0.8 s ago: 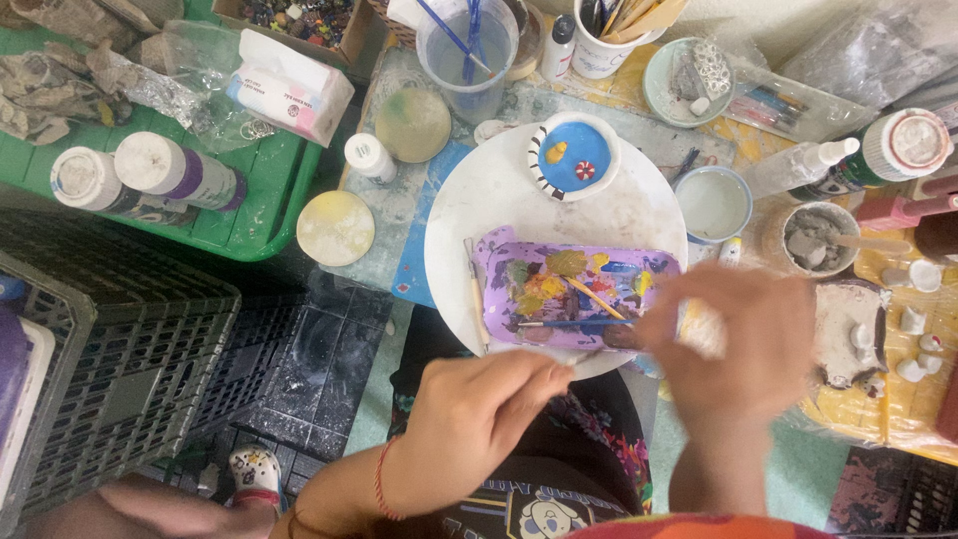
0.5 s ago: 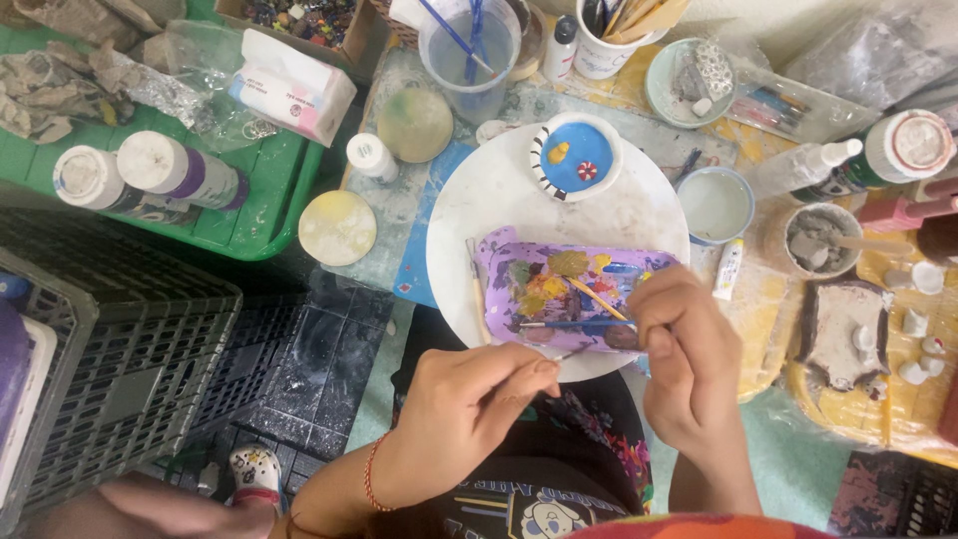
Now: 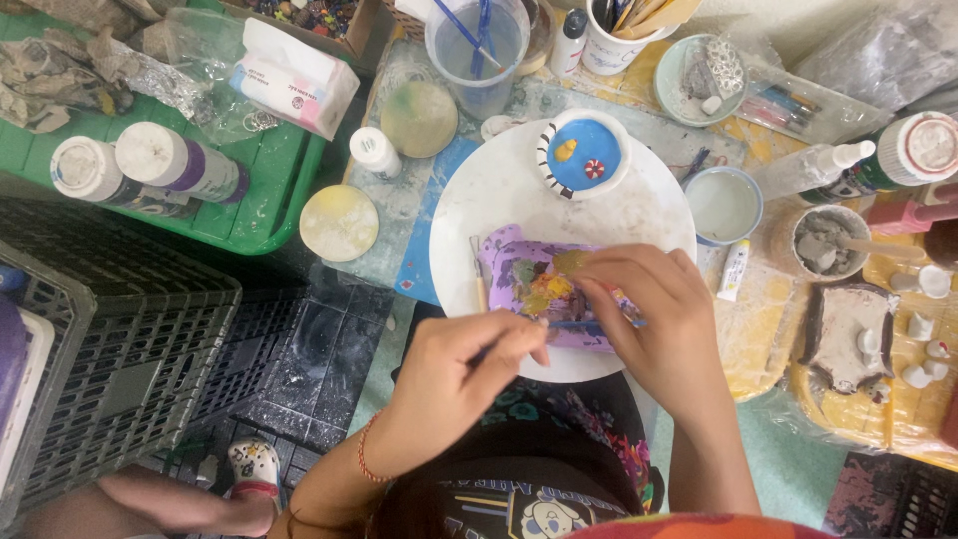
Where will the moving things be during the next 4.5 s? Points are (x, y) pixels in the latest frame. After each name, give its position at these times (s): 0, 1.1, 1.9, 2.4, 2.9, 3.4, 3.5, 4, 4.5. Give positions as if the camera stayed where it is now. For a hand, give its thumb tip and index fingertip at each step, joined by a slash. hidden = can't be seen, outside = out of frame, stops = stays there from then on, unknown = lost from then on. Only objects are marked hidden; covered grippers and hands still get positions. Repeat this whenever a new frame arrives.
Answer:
thin metal-tipped paintbrush: (516, 338) (541, 311) (552, 316) (541, 321) (547, 308) (550, 323) (545, 318) (548, 267) hidden
left hand: (531, 339)/(543, 345) (538, 329)/(557, 294) (543, 333)/(548, 306) (536, 336)/(546, 306) (540, 327)/(542, 297) (545, 338)/(554, 314) (546, 333)/(562, 315) (547, 294)/(582, 287) (532, 210)/(548, 155)
right hand: (586, 287)/(585, 277) (583, 304)/(590, 283) (622, 261)/(647, 254) (607, 296)/(604, 293) (583, 279)/(603, 271) (638, 234)/(643, 234) (633, 248)/(622, 263) (544, 371)/(555, 341) (672, 176)/(651, 176)

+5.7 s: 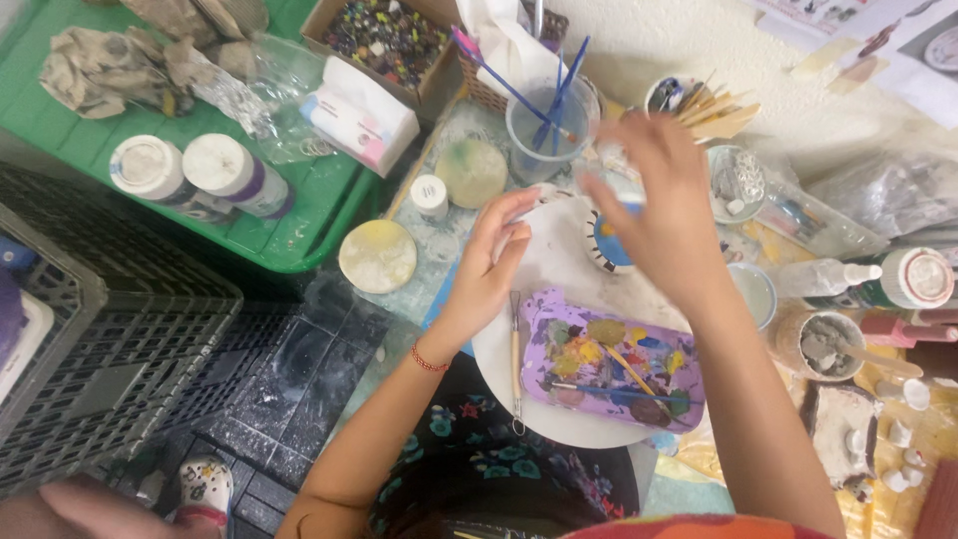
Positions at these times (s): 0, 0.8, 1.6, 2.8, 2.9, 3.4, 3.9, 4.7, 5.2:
thin metal-tipped paintbrush: (527, 208) (561, 300) (557, 318) (557, 318) (557, 318) (563, 307) (573, 303) (571, 300) (568, 307)
left hand: (527, 231)/(535, 194) (579, 308)/(588, 295) (578, 321)/(587, 308) (576, 323)/(578, 308) (576, 323)/(578, 308) (579, 316)/(579, 300) (588, 316)/(591, 303) (585, 317)/(588, 300) (584, 318)/(585, 298)
right hand: (588, 185)/(604, 134) (573, 368)/(591, 341) (588, 390)/(587, 348) (588, 371)/(586, 347) (589, 369)/(587, 348) (650, 379)/(653, 356) (688, 448)/(694, 426) (604, 375)/(596, 344) (611, 387)/(592, 346)

